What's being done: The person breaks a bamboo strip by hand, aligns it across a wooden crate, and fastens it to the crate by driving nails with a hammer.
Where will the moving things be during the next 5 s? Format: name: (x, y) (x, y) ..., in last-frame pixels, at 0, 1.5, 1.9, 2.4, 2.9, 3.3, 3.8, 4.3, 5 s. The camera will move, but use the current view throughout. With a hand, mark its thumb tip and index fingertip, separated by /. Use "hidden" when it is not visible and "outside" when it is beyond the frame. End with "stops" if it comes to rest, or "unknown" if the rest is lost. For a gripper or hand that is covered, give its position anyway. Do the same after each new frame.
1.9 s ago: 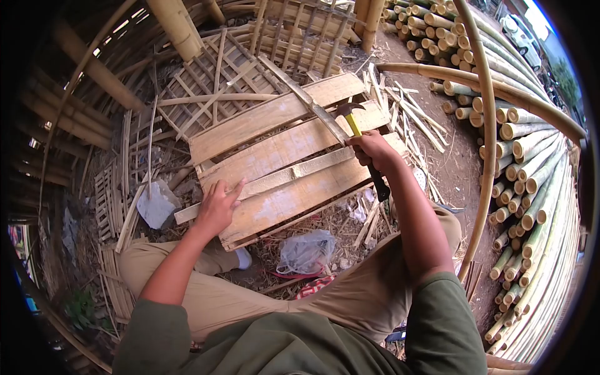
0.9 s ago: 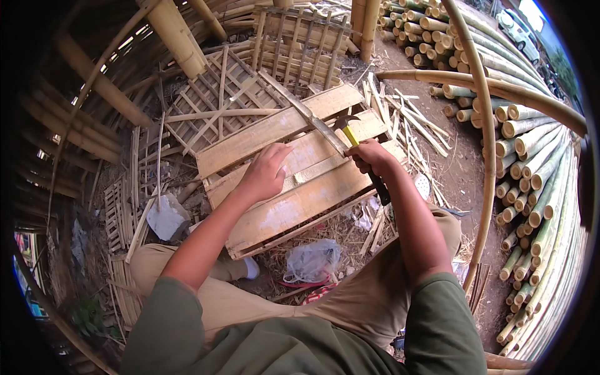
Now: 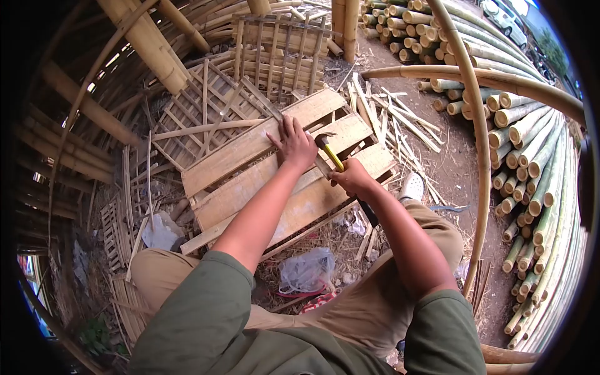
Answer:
claw hammer with yellow and black handle: (345, 173) (353, 166) (352, 165) (350, 166) (350, 165) (350, 166) (351, 165) (351, 164) (359, 158)
long flat bamboo strip: (221, 230) (221, 230) (300, 183) (301, 182) (300, 182) (299, 183) (252, 209) stops
L-shaped frame of joined bamboo strips: (273, 112) (276, 108) (277, 107) (278, 107) (278, 107) (278, 106) (283, 111) (284, 110) (289, 107)
left hand: (306, 134)/(292, 118) (313, 130)/(301, 109) (314, 127)/(304, 107) unknown
right hand: (328, 175)/(333, 181) (329, 160)/(341, 168) (329, 166)/(342, 169) (329, 164)/(338, 170) (329, 163)/(338, 168) (329, 165)/(339, 168) (329, 165)/(339, 165) (329, 164)/(337, 165) (346, 151)/(352, 158)

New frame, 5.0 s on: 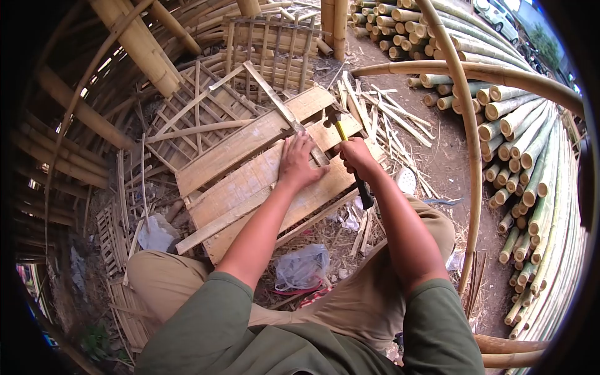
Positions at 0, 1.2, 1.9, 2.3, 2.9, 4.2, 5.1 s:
left hand: (328, 168)/(313, 141) (326, 162)/(318, 148) (327, 158)/(318, 146) (317, 153)/(315, 140) (316, 152)/(317, 146) (308, 157)/(304, 159) (322, 156)/(321, 152)
right hand: (336, 146)/(342, 153) (332, 137)/(330, 133) (328, 141)/(330, 146) (325, 148)/(332, 154) (321, 149)/(329, 156) (323, 159)/(330, 161) (322, 160)/(333, 165)

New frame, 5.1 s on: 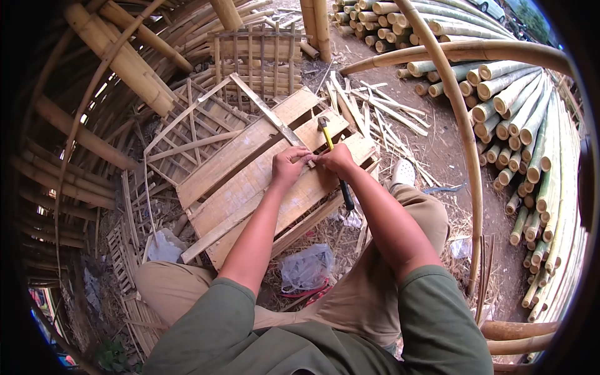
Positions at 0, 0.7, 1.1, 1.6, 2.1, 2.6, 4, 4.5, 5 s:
right hand: (312, 160)/(324, 164) (313, 159)/(322, 162) (313, 160)/(322, 162) (316, 149)/(321, 152) (333, 146)/(339, 157) (333, 158)/(343, 168) (328, 166)/(338, 171) (325, 153)/(335, 158) (309, 154)/(318, 158)

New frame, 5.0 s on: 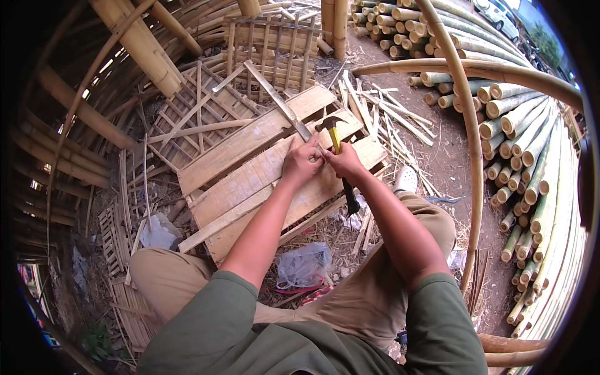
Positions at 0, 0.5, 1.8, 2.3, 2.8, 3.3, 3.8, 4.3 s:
claw hammer with yellow and black handle: (340, 159) (342, 155) (356, 137) (349, 145) (347, 145) (346, 146) (350, 138) (352, 129)
long flat bamboo strip: (247, 204) (248, 205) (252, 196) (253, 195) (231, 213) (309, 152) stops
left hand: (322, 159)/(318, 160) (323, 154)/(315, 156) (328, 138)/(322, 142) (328, 138)/(323, 139) (317, 124)/(318, 125) (317, 109)/(307, 94) stops
right hand: (321, 151)/(330, 156) (318, 146)/(332, 145) (345, 131)/(352, 141) (332, 136)/(343, 137) (330, 142)/(337, 142) (328, 139)/(336, 143) (343, 133)/(350, 145) (343, 126)/(351, 135)

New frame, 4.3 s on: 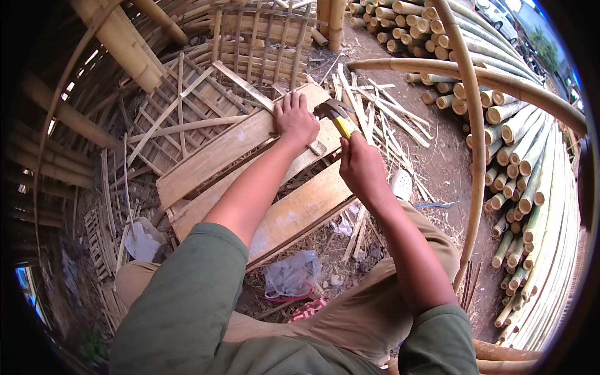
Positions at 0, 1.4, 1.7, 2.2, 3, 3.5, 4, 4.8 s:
claw hammer with yellow and black handle: (352, 142) (348, 156) (336, 176) (328, 173) (329, 172) (329, 172) (337, 170) (346, 160)
right hand: (341, 140)/(350, 149) (335, 150)/(345, 156) (312, 164)/(321, 174) (308, 163)/(315, 170) (308, 162)/(317, 168) (308, 162)/(317, 168) (322, 150)/(326, 165) (339, 155)/(347, 164)

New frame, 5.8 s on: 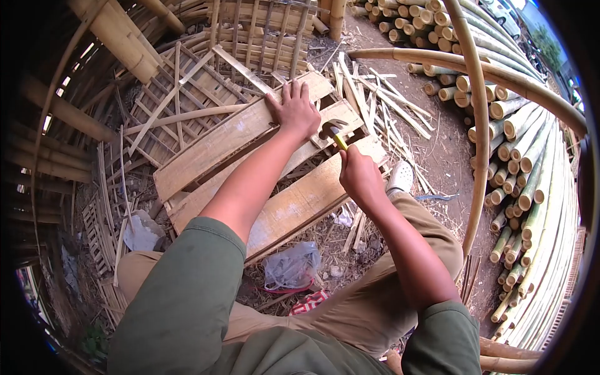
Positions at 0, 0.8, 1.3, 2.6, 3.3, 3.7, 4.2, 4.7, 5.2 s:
claw hammer with yellow and black handle: (349, 156) (349, 155) (372, 150) (352, 171) (340, 157) (341, 155) (351, 166) (346, 181) (342, 177)
right hand: (344, 152)/(352, 160) (341, 150)/(350, 158) (357, 146)/(364, 151) (343, 150)/(343, 164) (327, 148)/(326, 146) (327, 141)/(328, 142) (356, 148)/(349, 152) (352, 160)/(344, 165) (349, 155)/(340, 163)

